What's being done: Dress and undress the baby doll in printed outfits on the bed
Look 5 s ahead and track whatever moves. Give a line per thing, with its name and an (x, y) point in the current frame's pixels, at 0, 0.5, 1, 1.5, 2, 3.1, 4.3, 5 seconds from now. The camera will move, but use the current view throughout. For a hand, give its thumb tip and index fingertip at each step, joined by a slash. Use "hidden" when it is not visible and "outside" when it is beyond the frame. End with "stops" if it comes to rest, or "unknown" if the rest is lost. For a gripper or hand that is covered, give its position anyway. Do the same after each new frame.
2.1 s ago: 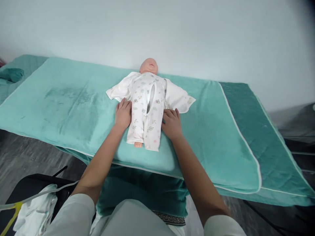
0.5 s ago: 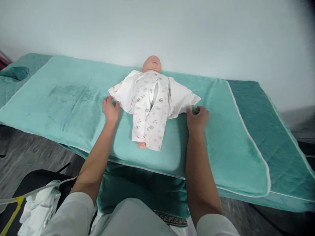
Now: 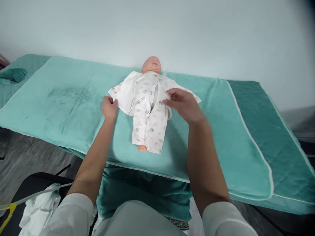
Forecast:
white printed baby shirt: (152, 90) (151, 93) stops
left hand: (115, 101)/(111, 99) (120, 94)/(121, 97) (145, 77)/(147, 79) (152, 69)/(154, 71) (152, 72)/(152, 73) (149, 79)/(151, 74) (153, 82)/(153, 81) (154, 82)/(153, 80)
right hand: (164, 100)/(167, 97) (162, 75)/(162, 76) (154, 77)/(159, 78) (159, 66)/(157, 72) (155, 71)/(155, 73) (150, 86)/(154, 77) (157, 83)/(156, 82) (153, 88)/(153, 83)

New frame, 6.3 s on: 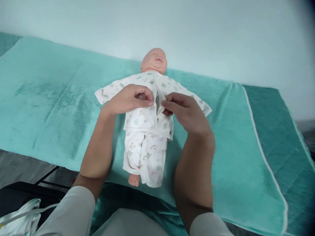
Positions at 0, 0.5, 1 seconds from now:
right hand: (162, 103)/(166, 109) (157, 99)/(162, 110) (156, 105)/(158, 104)

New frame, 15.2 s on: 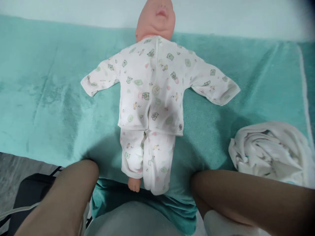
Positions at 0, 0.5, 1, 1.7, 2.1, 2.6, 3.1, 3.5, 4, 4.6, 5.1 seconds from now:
white printed baby shirt: (154, 84) (159, 94) (158, 90) (159, 89) (159, 91) (156, 80) (156, 80) (159, 78) (159, 76) (159, 74) (158, 74)

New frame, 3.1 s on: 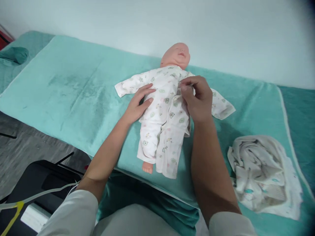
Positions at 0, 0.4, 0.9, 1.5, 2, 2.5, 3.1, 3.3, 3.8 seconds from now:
white printed baby shirt: (166, 96) (169, 94) (170, 93) (169, 92) stops
left hand: (153, 100)/(156, 91) (165, 101)/(167, 98) (176, 102)/(170, 101) (170, 102)/(169, 101) (168, 105)/(169, 100) (167, 106)/(169, 101) stops

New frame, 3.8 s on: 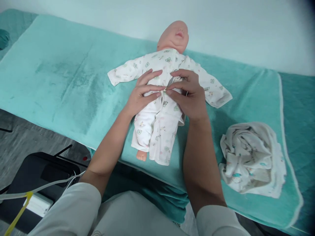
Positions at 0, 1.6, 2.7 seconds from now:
left hand: (161, 95)/(165, 90) (120, 75)/(117, 78) (139, 63)/(142, 56)
right hand: (166, 89)/(165, 89) (214, 89)/(210, 84) unknown

